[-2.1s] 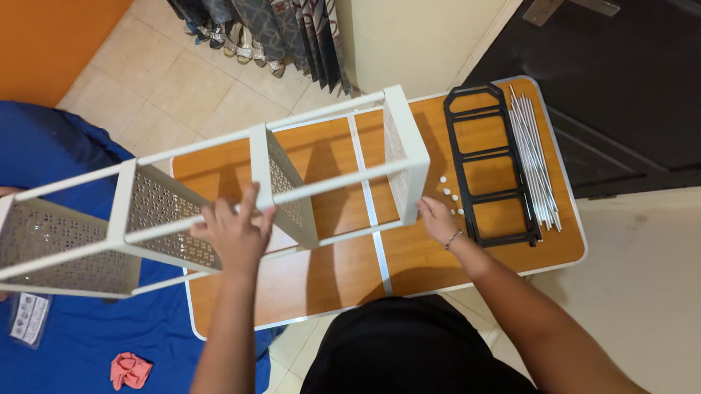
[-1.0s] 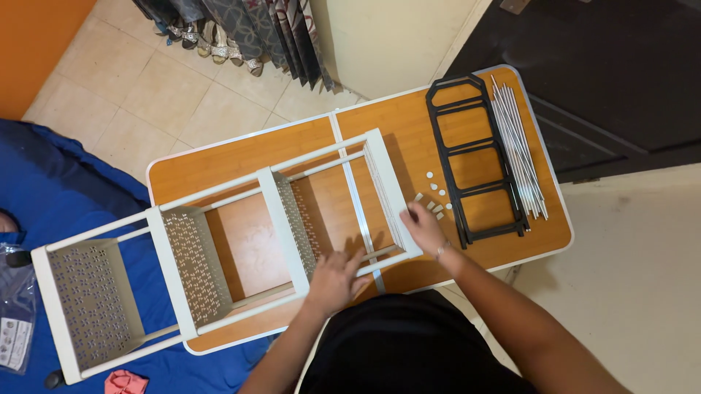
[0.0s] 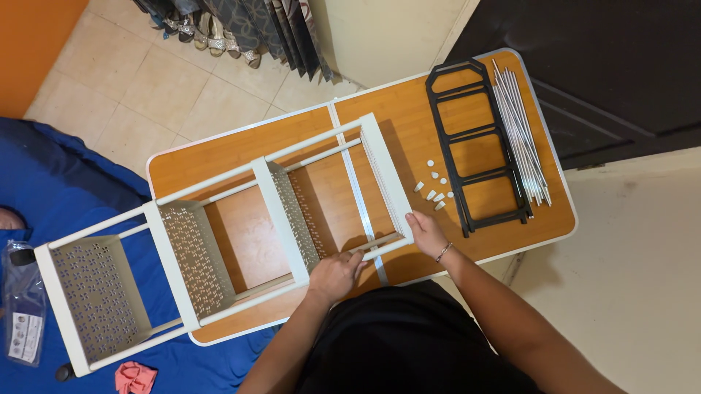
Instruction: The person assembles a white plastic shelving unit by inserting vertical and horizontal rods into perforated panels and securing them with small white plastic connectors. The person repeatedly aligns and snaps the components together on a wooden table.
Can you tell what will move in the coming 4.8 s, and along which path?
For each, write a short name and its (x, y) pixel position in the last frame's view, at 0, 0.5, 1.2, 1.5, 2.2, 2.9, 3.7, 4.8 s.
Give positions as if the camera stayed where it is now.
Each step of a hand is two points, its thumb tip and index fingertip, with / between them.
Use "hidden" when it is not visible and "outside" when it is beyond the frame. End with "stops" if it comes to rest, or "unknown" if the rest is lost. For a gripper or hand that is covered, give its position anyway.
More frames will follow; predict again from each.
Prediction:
white plastic shelving unit: (192, 260) (188, 259) (166, 259) (168, 261) (169, 268) (170, 274) (168, 270) (172, 268)
white perforated tray: (386, 178) (387, 178) (409, 163) (374, 170) (407, 144) (386, 128) (393, 138) (397, 137)
white plastic rod: (313, 140) (313, 140) (291, 141) (291, 136) (305, 152) stops
white plastic rod: (323, 154) (323, 154) (306, 153) (302, 152) (314, 164) stops
white plastic rod: (361, 256) (360, 261) (342, 254) (345, 250) (346, 261) (350, 269) (355, 264) (361, 272)
left hand: (366, 263)/(357, 258) (365, 265)/(357, 261) (344, 261)/(334, 259) (347, 258)/(341, 253) (347, 267)/(341, 261) (351, 280)/(344, 273) (351, 275)/(346, 266) (361, 284)/(349, 270)
right hand: (407, 215)/(405, 223) (395, 236)/(403, 225) (421, 216)/(421, 209) (402, 223)/(407, 214) (403, 203)/(410, 197) (368, 183)/(369, 176) (370, 199)/(376, 190) (429, 213)/(437, 193)

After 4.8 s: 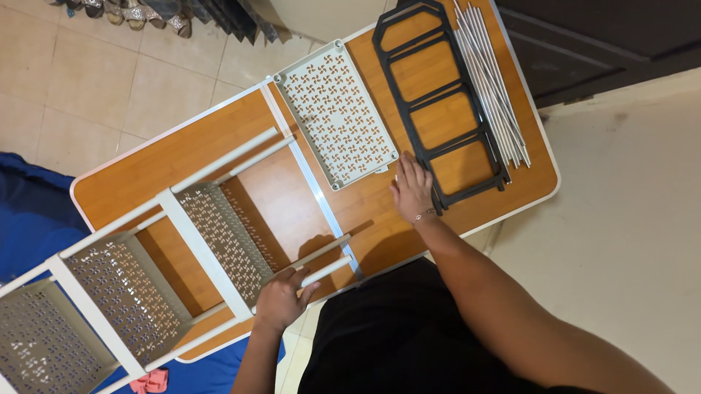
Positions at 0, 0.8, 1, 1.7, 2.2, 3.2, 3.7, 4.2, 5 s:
white perforated tray: (335, 115) (335, 115) (335, 115) (335, 115) (344, 112) (352, 106) (348, 114) stops
bundle of thin metal rods: (491, 85) (491, 85) (491, 85) (491, 85) (491, 85) (491, 85) (470, 78) (470, 74) (476, 66)
left hand: (319, 283)/(307, 269) (319, 286)/(308, 272) (318, 285)/(307, 272) (321, 280)/(308, 252) (340, 173)/(313, 143) (350, 159)/(319, 131) (296, 235)/(279, 215) (314, 234)/(299, 212) (308, 236)/(292, 214)
right hand: (393, 186)/(399, 163) (390, 194)/(393, 167) (396, 193)/(399, 166) (380, 169)/(384, 145) (387, 169)/(394, 155) (394, 172)/(398, 156) (504, 111)/(536, 97) (495, 128)/(501, 111) (496, 124)/(507, 103)

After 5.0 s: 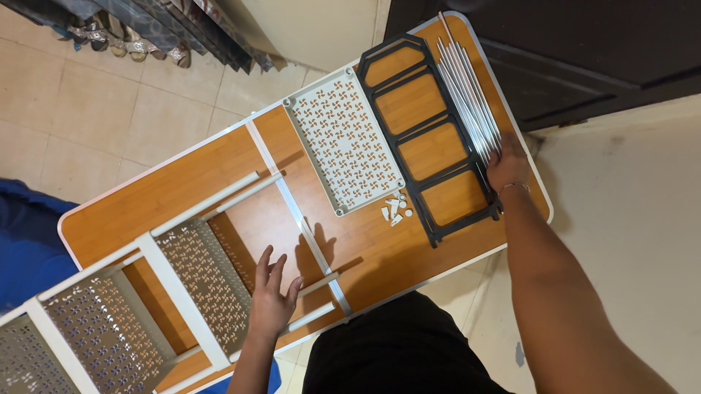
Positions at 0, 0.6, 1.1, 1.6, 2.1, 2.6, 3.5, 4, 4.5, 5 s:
white plastic shelving unit: (101, 334) (101, 334) (101, 334) (103, 356) (100, 353) (95, 350) (90, 353) (85, 359) (89, 362) (93, 355)
white plastic rod: (205, 205) (205, 205) (205, 205) (219, 208) (216, 207) (225, 206) (224, 211) (223, 211) (269, 155) (326, 145)
bundle of thin metal rods: (470, 101) (476, 121) stops
left hand: (301, 279)/(285, 256) (203, 267)/(172, 255) (193, 254)/(148, 235) (191, 257)/(150, 234) (191, 259)/(157, 233) (189, 261)/(159, 233) stops
right hand: (494, 155)/(504, 134) (467, 143)/(484, 118) (246, 218)/(220, 197) (226, 218)/(227, 203) (215, 220)/(237, 204) (229, 211)/(239, 202) (240, 209)/(252, 200) (240, 209)/(250, 202) (301, 164)/(297, 154) (348, 166)/(352, 162)

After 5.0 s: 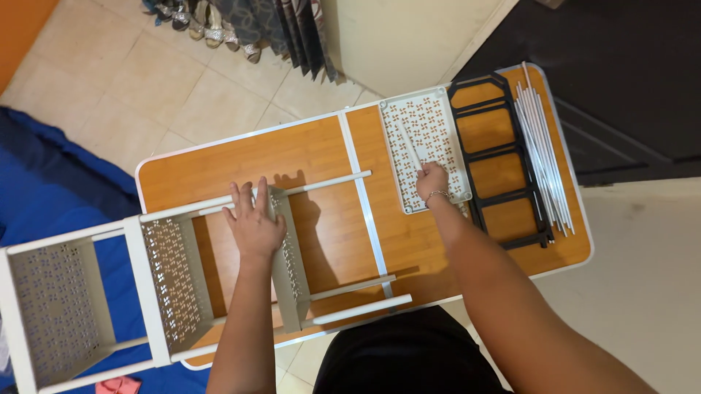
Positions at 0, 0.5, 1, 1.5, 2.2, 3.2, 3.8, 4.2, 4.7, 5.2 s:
white plastic shelving unit: (170, 287) (179, 282) (191, 274) (191, 274) (183, 267) (166, 267) (165, 270) (166, 268) stops
white plastic rod: (326, 183) (326, 183) (326, 183) (326, 183) (326, 183) (343, 177) (336, 179) stops
left hand: (278, 216)/(262, 179) (285, 216)/(264, 177) (376, 195)/(354, 162) (370, 197)/(364, 173) (295, 189)/(289, 170) (282, 202)/(272, 165) (271, 206)/(265, 170) stops
right hand: (419, 173)/(422, 171) (406, 175)/(412, 171) (409, 181)/(416, 177) (418, 197)/(421, 191) (362, 190)/(355, 173) (307, 188)/(319, 182) (324, 184)/(322, 178) (314, 183)/(327, 183) (313, 187)/(324, 184) (316, 189)/(328, 186)

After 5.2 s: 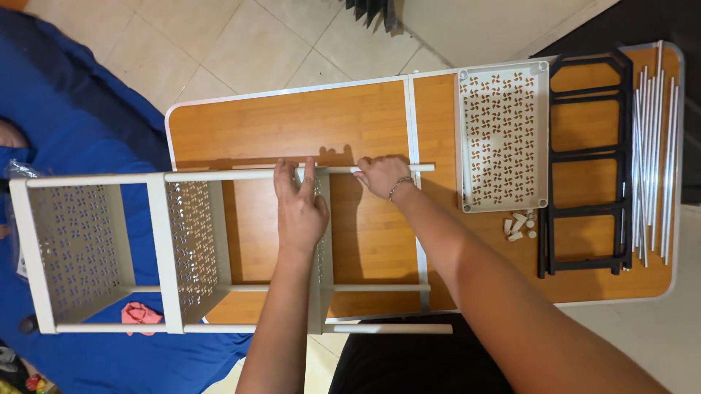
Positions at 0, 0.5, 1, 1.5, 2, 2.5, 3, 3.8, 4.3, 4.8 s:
white plastic shelving unit: (189, 250) (188, 253) (188, 252) (191, 264) (197, 251) (197, 251) (197, 251) (197, 251) (184, 244) (182, 263)
white plastic rod: (380, 169) (379, 169) (387, 171) (431, 136) (479, 146) (472, 142) (449, 134) (460, 138) stops
white plastic rod: (389, 328) (389, 328) (389, 328) (389, 328) (389, 328) (389, 328) (389, 328) (389, 328) (389, 328) (374, 312)
left hand: (311, 197)/(310, 160) (309, 198)/(308, 160) (314, 195)/(307, 160) (333, 181)/(308, 160) (425, 176)/(405, 145) (447, 187)/(439, 165) (449, 188)/(442, 161) (365, 190)/(355, 170) (314, 256)/(281, 230) (307, 248)/(289, 209)
right hand: (357, 173)/(370, 170) (359, 174)/(368, 164) (373, 176)/(378, 171) (434, 166)/(437, 152) (475, 182)/(482, 162) (473, 173)/(479, 162) (455, 168)/(462, 157) (424, 195)/(424, 180) (362, 289)/(359, 268) (370, 327)/(366, 308)

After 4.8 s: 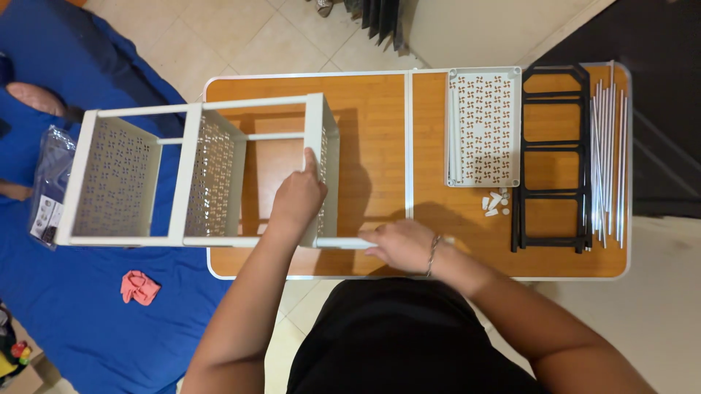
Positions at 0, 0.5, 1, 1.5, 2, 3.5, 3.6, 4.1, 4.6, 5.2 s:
white plastic shelving unit: (210, 175) (211, 215) (218, 184) (221, 180) (222, 174) (228, 173) (228, 173) (223, 170) (228, 174) (231, 181)
white plastic rod: (370, 243) (405, 193) (425, 151) (426, 122) (425, 122) (427, 124) (426, 126) (423, 131) (423, 128) (449, 120)
left hand: (316, 187)/(304, 152) (346, 167)/(336, 165) (364, 125)/(338, 138) (357, 140)/(345, 112) (357, 134)/(349, 111) (364, 144)/(356, 116) (363, 145)/(356, 117) (362, 146)/(356, 118) (359, 148)/(354, 113) (359, 139)/(343, 109)
right hand: (365, 255)/(362, 242) (399, 204)/(394, 194) (414, 158)/(414, 152) (413, 130)/(427, 124) (408, 136)/(416, 122) (419, 132)/(440, 130) (419, 132)/(438, 135) (417, 130)/(435, 146) (427, 135)/(438, 136) (459, 146)/(458, 130)

